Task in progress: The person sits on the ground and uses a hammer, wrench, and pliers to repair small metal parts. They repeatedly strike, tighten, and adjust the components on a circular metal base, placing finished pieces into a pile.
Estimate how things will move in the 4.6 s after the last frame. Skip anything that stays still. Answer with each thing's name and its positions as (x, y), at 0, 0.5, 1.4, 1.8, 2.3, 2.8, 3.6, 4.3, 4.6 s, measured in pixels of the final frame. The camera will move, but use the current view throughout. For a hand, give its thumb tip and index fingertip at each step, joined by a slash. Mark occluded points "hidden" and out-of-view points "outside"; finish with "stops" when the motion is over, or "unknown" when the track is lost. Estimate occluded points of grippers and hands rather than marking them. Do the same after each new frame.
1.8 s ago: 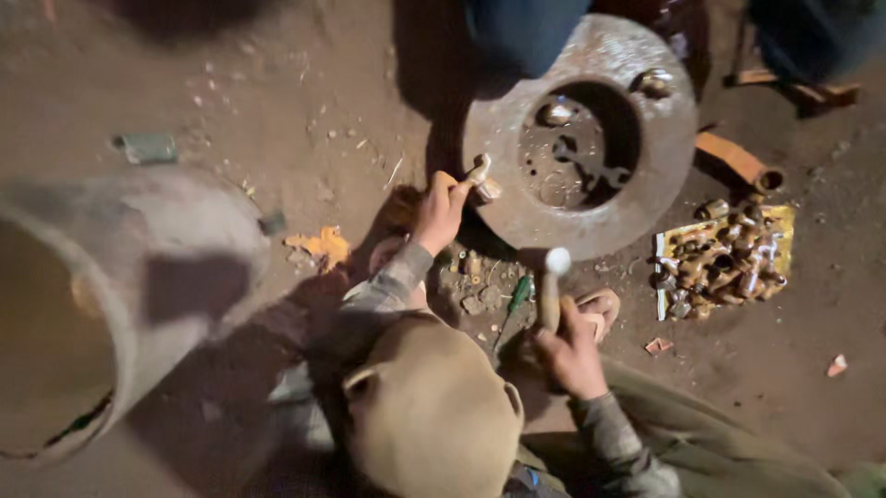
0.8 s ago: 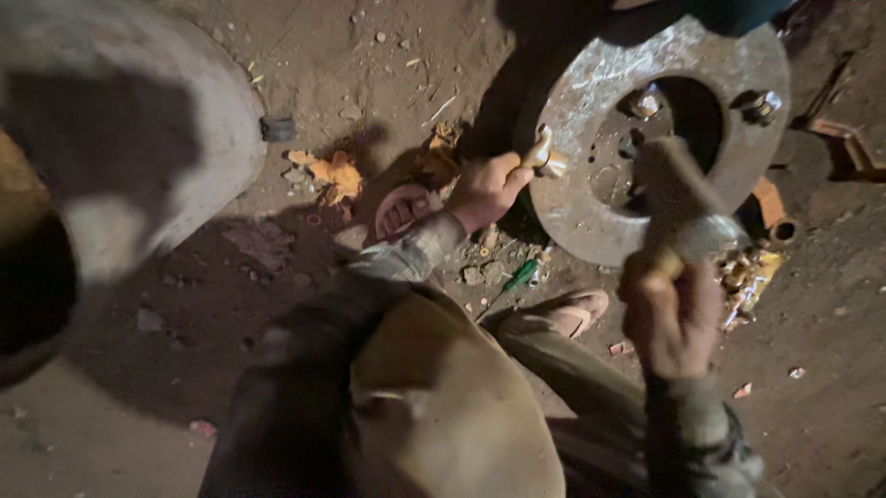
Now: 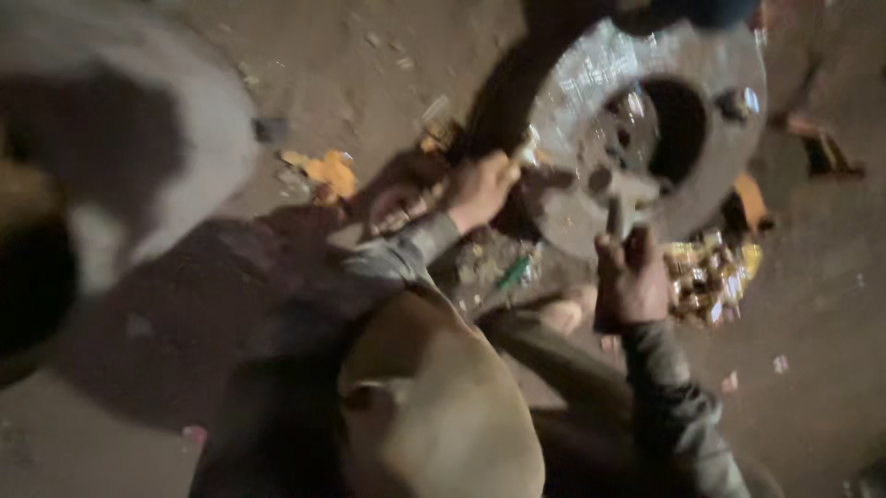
metal pipe-handled hammer: (623, 201) (619, 190) (610, 213) (613, 193) stops
brass and chrome tap: (525, 149) (522, 143) (480, 172) (478, 179) (491, 164) (499, 174) (563, 214) outside outside
small brass fitting: (631, 107) (631, 107) (631, 107) (646, 108) (758, 306) (738, 326) hidden hidden hidden
left hand: (522, 167)/(510, 174) (520, 160)/(506, 164) (478, 190)/(476, 192) (472, 198)/(468, 201) (477, 189)/(473, 194) (485, 200)/(490, 199) (546, 242)/(552, 235) outside outside
right hand: (603, 242)/(614, 230) (601, 235)/(603, 242) (634, 155)/(657, 138) (619, 108)/(644, 93) (732, 304)/(734, 285) (718, 320)/(725, 309) unknown

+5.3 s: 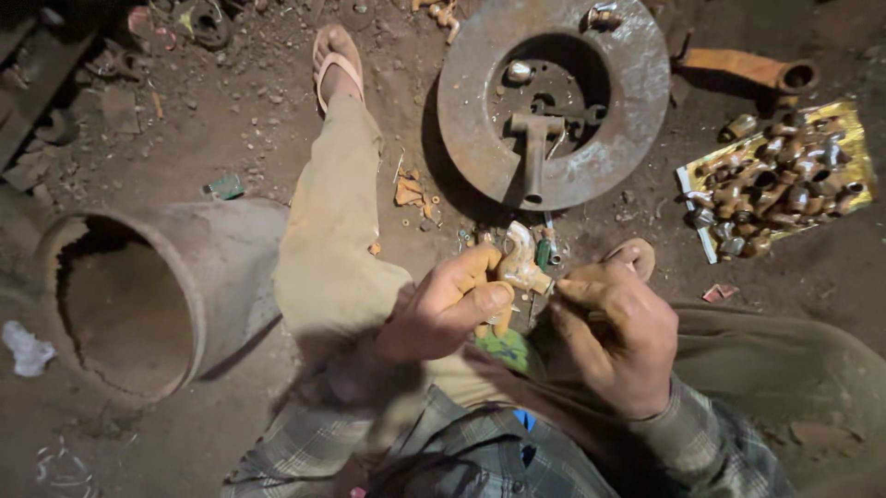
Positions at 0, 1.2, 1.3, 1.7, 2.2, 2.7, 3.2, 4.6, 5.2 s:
brass and chrome tap: (519, 264) (393, 229) (383, 235) (384, 243) (387, 268) (403, 264) (434, 236) (498, 118) (501, 103)
brass valve cartridge: (543, 284) (433, 242) (429, 254) (426, 259) (424, 277) (438, 273) (468, 252) (533, 106) hidden
silver open-ended wrench: (570, 113) (570, 113) (570, 113) (570, 113) (570, 113) (570, 113) (566, 111) (539, 154) (513, 148)
left hand: (504, 293)/(520, 288) (412, 237)/(423, 234) (400, 248)/(413, 243) (404, 256)/(410, 248) (417, 286)/(410, 267) (423, 281)/(424, 267) (447, 242)/(452, 248) (502, 110)/(503, 89) (461, 74)/(488, 103)
right hand: (558, 307)/(570, 289) (602, 240)/(605, 242) (579, 265)/(583, 263) (497, 270)/(502, 263) (587, 239)/(589, 239) (592, 231)/(594, 228) (599, 119)/(600, 112) (563, 203)/(532, 192) (523, 171)/(515, 183)

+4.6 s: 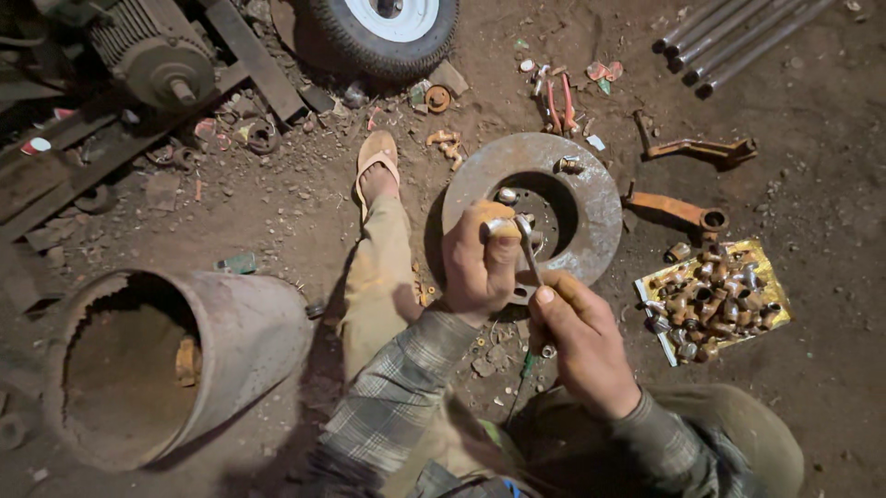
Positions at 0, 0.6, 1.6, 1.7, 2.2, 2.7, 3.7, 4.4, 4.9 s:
brass and chrome tap: (501, 228) (497, 220) (521, 245) (531, 246) (537, 248) (538, 251) (630, 325) hidden hidden
brass valve cartridge: (525, 223) hidden hidden hidden (553, 273) (552, 271) outside outside (643, 331)
silver open-ended wrench: (529, 253) (510, 251) (657, 247) (601, 255) (591, 265) (597, 256) hidden hidden (709, 319)
left hand: (505, 223)/(504, 211) (471, 198)/(487, 219) (532, 239)/(536, 267) (539, 241)/(547, 264) (543, 247)/(545, 255) (534, 238)/(541, 260) (642, 333)/(642, 325) (619, 330)/(619, 321) (630, 359)/(654, 313)
right hand: (543, 291)/(520, 283) (513, 267)/(506, 277) (620, 246)/(623, 253) (590, 267)/(578, 278) (559, 283)/(555, 283) (562, 280)/(571, 269) outside outside (663, 334)/(649, 315)

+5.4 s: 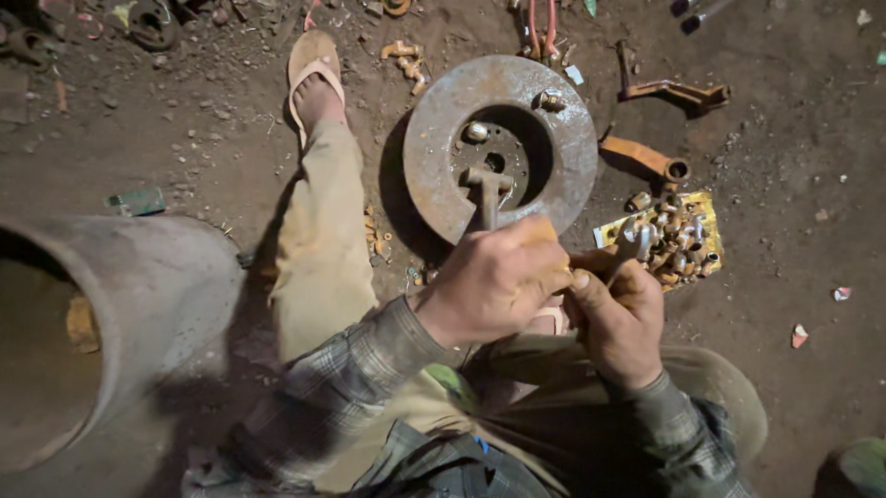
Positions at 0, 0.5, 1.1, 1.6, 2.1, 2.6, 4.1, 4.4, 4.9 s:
brass valve cartridge: (568, 279) (574, 288) (582, 303) (570, 286) (572, 289) (572, 295) (662, 285) hidden hidden
silver open-ended wrench: (626, 252) (658, 273) (645, 272) (667, 286) (686, 305) (678, 334) (691, 271) (679, 270) (617, 244)
left hand: (567, 282)/(558, 271) (561, 266)/(554, 265) (567, 317)/(591, 282) (566, 303)/(577, 270) (566, 305)/(574, 272) (562, 295)/(569, 288) (532, 339)/(536, 312) (516, 344)/(521, 311) (529, 335)/(537, 309)
right hand: (579, 276)/(571, 271) (595, 297)/(591, 280) (600, 299)/(584, 283) (588, 304)/(590, 286) (589, 314)/(598, 289) (591, 314)/(599, 300) (657, 285)/(668, 284) (660, 282)/(669, 279) (567, 341)/(572, 323)

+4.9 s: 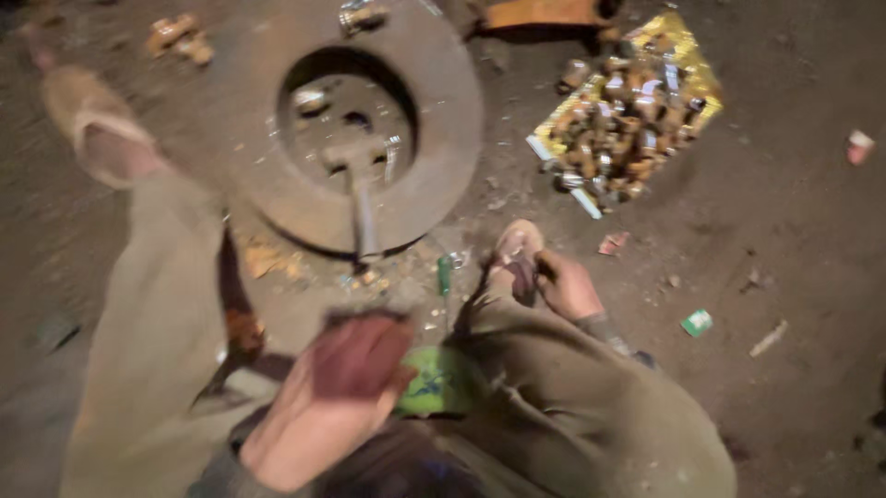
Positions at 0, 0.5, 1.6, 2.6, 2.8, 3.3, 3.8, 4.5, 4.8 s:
silver open-ended wrench: (548, 151) (440, 159) (439, 160) (444, 170) stops
green-handled screwdriver: (444, 277) (444, 277) (444, 277) (444, 288) (457, 279) (476, 226) (462, 423) (388, 190) (388, 190)
chrome-capped brass valve: (310, 100) (310, 100) hidden hidden hidden (217, 350) (38, 408) outside outside
left hand: (407, 376)/(407, 340) (291, 394)/(265, 359) (337, 110)/(333, 92) (285, 379)/(287, 337) (273, 368)/(272, 331) (267, 342)/(266, 334) outside/(82, 317) outside/(72, 346) outside
right hand: (544, 272)/(544, 250) (467, 169)/(475, 161) (464, 188)/(482, 171) (465, 279)/(449, 269) (477, 275)/(463, 268) (499, 226)/(507, 215) (606, 442)/(550, 354) (460, 226)/(466, 202) (471, 251)/(477, 239)

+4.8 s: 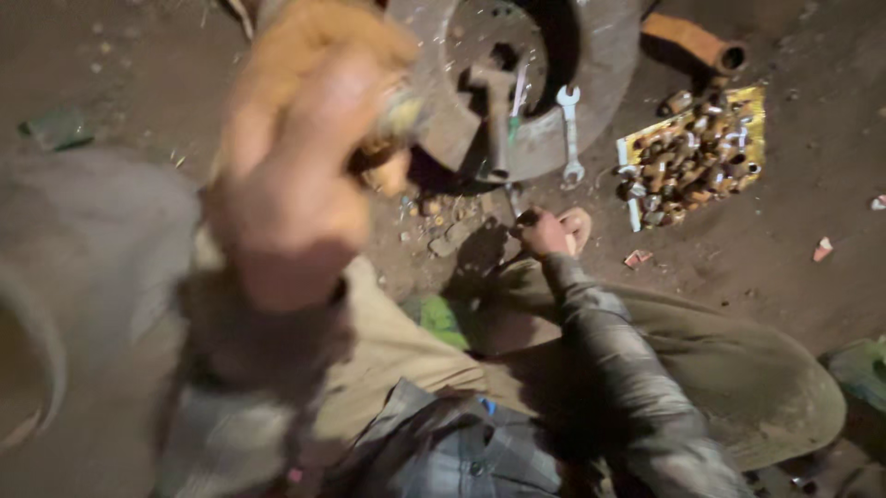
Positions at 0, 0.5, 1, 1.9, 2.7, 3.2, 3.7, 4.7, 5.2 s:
red-handled pliers: hidden hidden outside (573, 189) (511, 182) (574, 207) (566, 227) (556, 211) (574, 179)
chrome-capped brass valve: (395, 113) (196, 145) hidden hidden hidden (544, 76) (592, 74) (601, 86) hidden
left hand: (340, 68)/(382, 84) (135, 133)/(186, 133) (247, 44)/(255, 57) (512, 125)/(531, 102) (496, 118)/(518, 117) (555, 21)/(561, 47) (620, 5)/(627, 36) (658, 80)/(613, 82) (600, 56)/(550, 71)
right hand: (516, 224)/(524, 215) (646, 141)/(642, 148) outside (677, 194)/(705, 152) (496, 262)/(511, 176) (538, 288)/(542, 259) (569, 329)/(531, 283) (554, 295)/(540, 237) (579, 222)/(608, 190)

